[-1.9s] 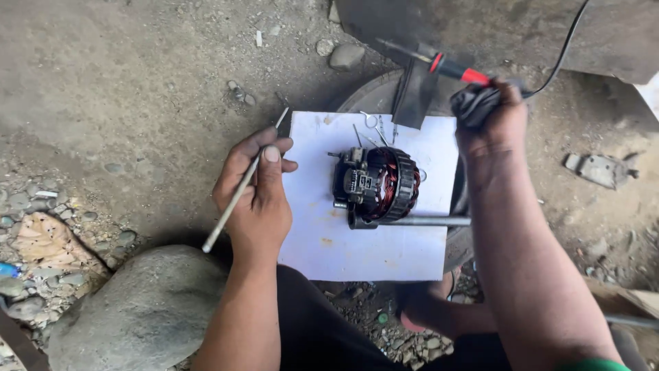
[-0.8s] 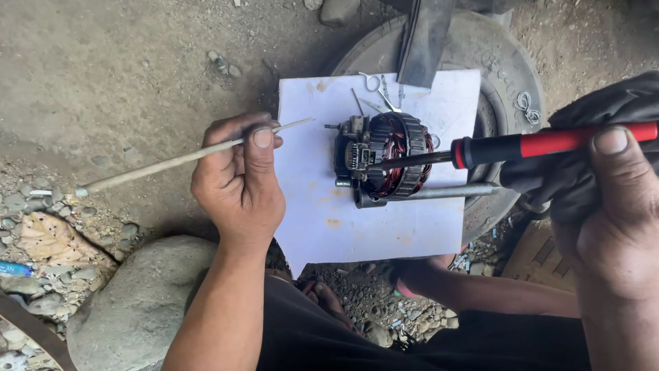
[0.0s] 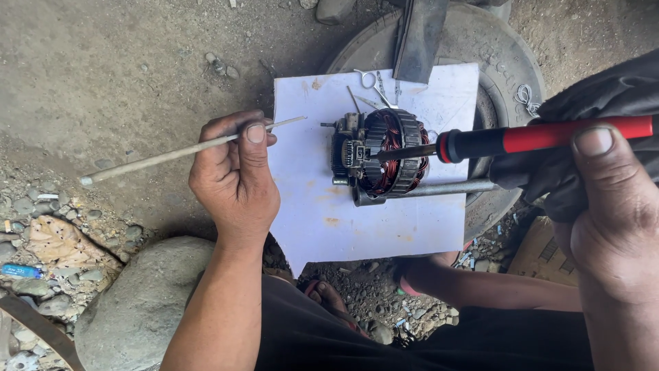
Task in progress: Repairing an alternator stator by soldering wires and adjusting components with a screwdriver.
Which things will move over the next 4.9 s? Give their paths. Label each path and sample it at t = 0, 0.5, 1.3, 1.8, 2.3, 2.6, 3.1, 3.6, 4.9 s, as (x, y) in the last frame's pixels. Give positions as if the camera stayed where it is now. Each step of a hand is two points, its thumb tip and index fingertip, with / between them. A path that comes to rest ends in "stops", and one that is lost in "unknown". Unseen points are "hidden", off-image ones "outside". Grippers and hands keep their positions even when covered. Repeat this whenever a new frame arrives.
red and black soldering iron: (476, 143) (471, 145) (453, 149) (456, 151) (454, 153) (453, 151) (456, 152) (449, 154) (456, 154)
dark gray rag: (566, 160) (561, 164) (542, 134) (539, 136) (536, 134) (534, 129) (533, 130) (531, 132) (525, 139)
long thin gray screwdriver-like rod: (196, 149) (198, 145) (243, 168) (240, 167) (237, 166) (234, 162) (234, 159) (236, 159) (270, 149)
left hand: (251, 129)/(252, 120) (254, 127)/(255, 117) (307, 149)/(307, 137) (300, 149)/(301, 137) (299, 149)/(298, 137) (294, 145)/(296, 132) (295, 142)/(295, 131) (297, 142)/(295, 127) (297, 147)/(309, 135)
right hand: (592, 128)/(568, 109) (574, 137)/(529, 144) (464, 156)/(506, 127) (474, 149)/(496, 155) (451, 191)/(489, 155) (407, 258)/(466, 152) (414, 262)/(474, 157) (411, 258)/(467, 158) (474, 158)/(484, 190)

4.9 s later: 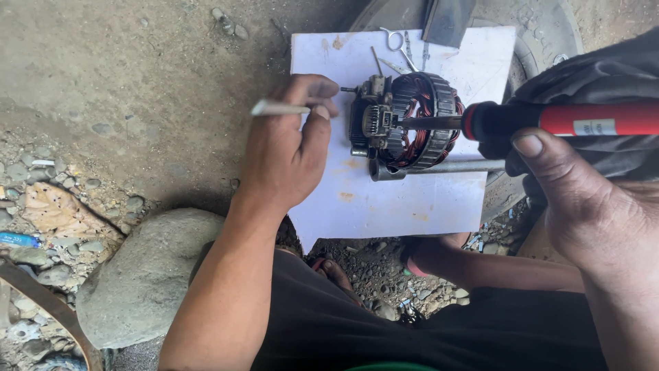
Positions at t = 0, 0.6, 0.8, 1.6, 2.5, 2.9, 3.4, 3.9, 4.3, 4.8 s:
dark gray rag: (587, 103) (585, 94) (582, 94) (591, 91) (589, 87) (590, 87) (590, 87) (592, 94) stops
long thin gray screwdriver-like rod: (291, 109) (357, 97) (366, 100) (372, 99) (373, 97) stops
left hand: (322, 108)/(334, 95) (358, 147)/(354, 121) (368, 150)/(370, 96) (374, 144)/(377, 99) stops
right hand: (524, 124)/(527, 163) (531, 131)/(503, 140) (531, 124)/(520, 156) (524, 120)/(525, 120) (511, 120)/(516, 122) (526, 112)/(521, 141) (514, 133)/(501, 117) (481, 168)/(500, 119) (464, 219)/(517, 108) (464, 203)/(513, 97)

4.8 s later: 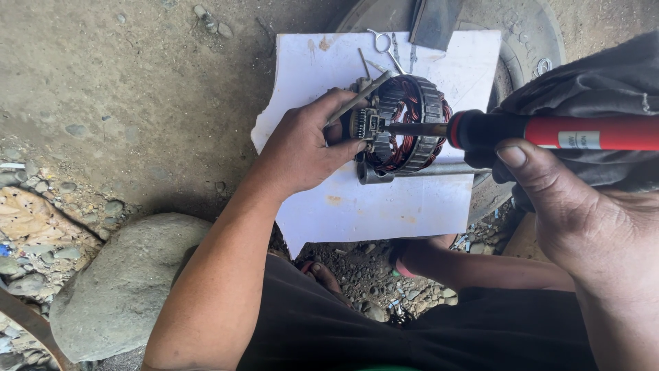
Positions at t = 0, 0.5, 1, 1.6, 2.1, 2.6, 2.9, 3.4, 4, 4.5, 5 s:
red and black soldering iron: (486, 130) (506, 117) (516, 108) (525, 106) (515, 108) stops
dark gray rag: (579, 103) (583, 125) (564, 136) (563, 140) (552, 139) stops
right hand: (455, 211)/(504, 104) (532, 121)/(506, 120) (545, 101)/(535, 108) (558, 103)/(526, 113) (546, 106)/(506, 122) (545, 104)/(504, 118) (546, 104)/(503, 118) (546, 103)/(514, 110) (545, 98)/(515, 121) (546, 98)/(507, 123) (547, 98)/(510, 114)

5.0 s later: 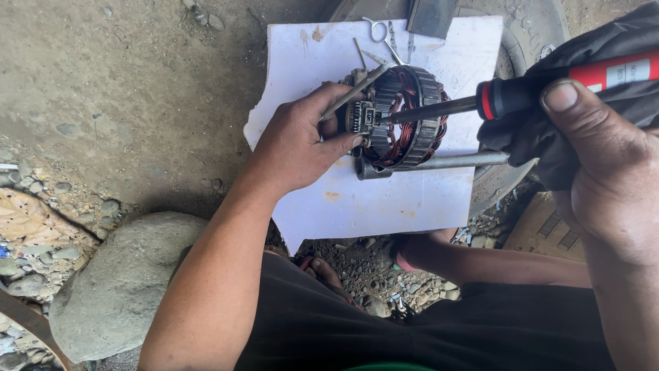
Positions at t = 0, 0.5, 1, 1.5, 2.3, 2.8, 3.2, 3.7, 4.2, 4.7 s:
red and black soldering iron: (517, 95) (517, 95) (513, 107) (501, 128) (514, 121) (501, 123) (506, 118) (538, 86) (629, 60) (633, 60)
dark gray rag: (556, 128) (555, 128) (580, 113) (586, 108) (588, 102) (586, 103) (586, 98) (568, 124) (650, 102) (648, 101)
right hand: (551, 87)/(512, 104) (550, 86)/(508, 105) (547, 111)/(504, 118) (528, 142)/(528, 106) (545, 141)/(508, 137) (535, 141)/(504, 135) (540, 134)/(499, 141) (584, 76)/(556, 77) outside outside

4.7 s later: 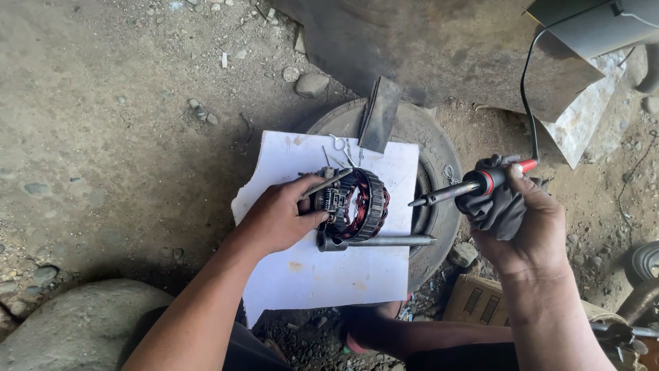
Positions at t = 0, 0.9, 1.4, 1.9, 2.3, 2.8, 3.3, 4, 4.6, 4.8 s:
red and black soldering iron: (484, 181) (515, 179) (541, 168) (557, 168) (563, 162) (499, 141) outside outside (493, 109) (493, 103)
dark gray rag: (495, 204) (523, 202) (550, 199) (562, 192) (603, 177) (506, 197) (432, 139) (401, 102) (426, 105) (447, 126)
long thin gray screwdriver-like rod: (326, 183) (326, 182) (292, 162) (298, 205) (303, 209) (310, 215) (317, 221) stops
alternator stator with copper windings: (350, 204) (349, 206) (370, 210) stops
folded dark sandpaper strip: (379, 114) (379, 114) (379, 114) (379, 114) (379, 114) (379, 114) (379, 114) (384, 99) (410, 89) (436, 97)
left hand: (323, 216)/(328, 186) (319, 216)/(321, 188) (280, 186)/(279, 185) (292, 208)/(286, 199) (483, 197)/(476, 205) (506, 134)/(492, 152) outside (443, 1)/outside (489, 128)/(483, 107) (488, 119)/(476, 103)
right hand: (511, 174)/(498, 167) (544, 168)/(534, 167) (578, 165)/(569, 163) (581, 169)/(584, 173) (556, 167)/(563, 184) (513, 196)/(512, 194) (421, 151)/(421, 147) (375, 113)/(389, 111) (403, 125)/(413, 128) (426, 130)/(434, 128)

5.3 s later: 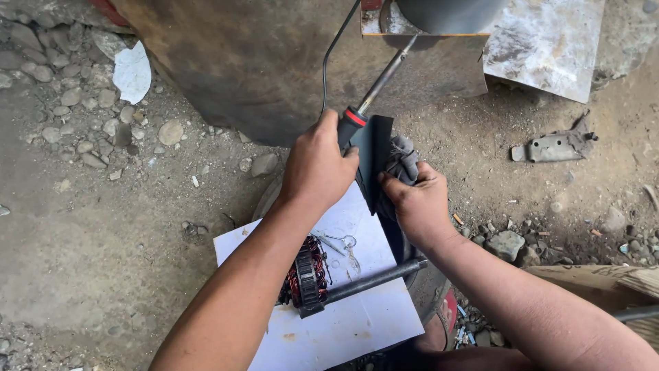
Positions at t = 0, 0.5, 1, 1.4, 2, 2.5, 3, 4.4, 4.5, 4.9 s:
red and black soldering iron: (350, 124) (356, 136) (367, 155) (402, 156) (358, 170) (351, 156) (368, 145) (362, 125) (361, 123) (351, 149)
dark gray rag: (402, 160) (433, 152) (487, 142) (480, 135) (436, 166) (424, 146) (469, 129) (451, 153) (439, 163) (445, 170)
folded dark sandpaper strip: (375, 160) (410, 148) (453, 123) (444, 128) (407, 163) (403, 146) (436, 121) (392, 153) (393, 154) (415, 163)
left hand: (353, 151)/(339, 134) (360, 157)/(348, 142) (383, 174)/(373, 166) (410, 176)/(406, 140) (364, 189)/(361, 169) (366, 167)/(350, 160) (383, 166)/(374, 154) (391, 154)/(380, 139) (394, 154)/(381, 139) (361, 162)/(340, 155)
right hand: (380, 176)/(390, 180) (404, 160)/(415, 166) (476, 114)/(476, 107) (470, 120)/(462, 109) (417, 168)/(423, 157) (413, 169)/(414, 163) (443, 113)/(458, 117) (437, 144)/(442, 159) (421, 162)/(429, 173) (422, 168)/(431, 169)

